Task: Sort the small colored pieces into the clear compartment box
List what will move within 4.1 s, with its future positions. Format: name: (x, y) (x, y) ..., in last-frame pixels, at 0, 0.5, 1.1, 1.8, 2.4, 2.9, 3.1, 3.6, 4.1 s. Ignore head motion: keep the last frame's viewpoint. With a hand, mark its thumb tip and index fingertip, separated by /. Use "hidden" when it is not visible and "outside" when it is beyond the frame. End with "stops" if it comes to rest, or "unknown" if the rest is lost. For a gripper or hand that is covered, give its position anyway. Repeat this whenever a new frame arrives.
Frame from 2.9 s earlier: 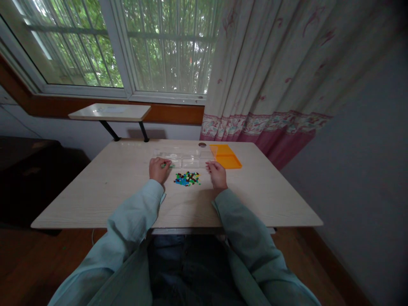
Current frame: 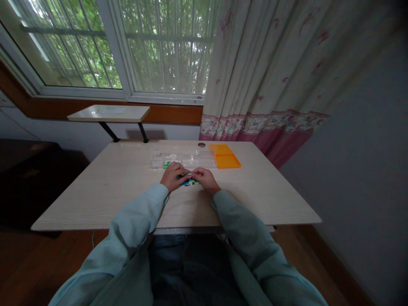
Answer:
small green piece: (190, 173) (189, 175) (166, 161) stops
left hand: (190, 177)/(190, 172) (189, 176)/(188, 175) (167, 160)/(166, 163) (167, 160)/(167, 163) (168, 161)/(167, 163) (165, 161)/(166, 161) (165, 160)/(166, 160) (188, 174)/(192, 169) (189, 174)/(190, 172)

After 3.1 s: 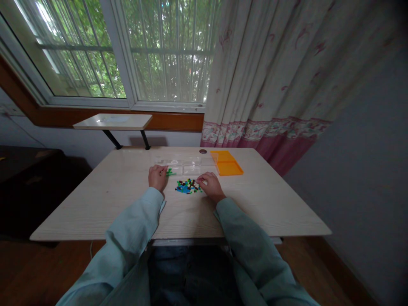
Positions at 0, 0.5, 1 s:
left hand: (166, 167)/(168, 167) (190, 181)/(193, 176) (191, 181)/(192, 179)

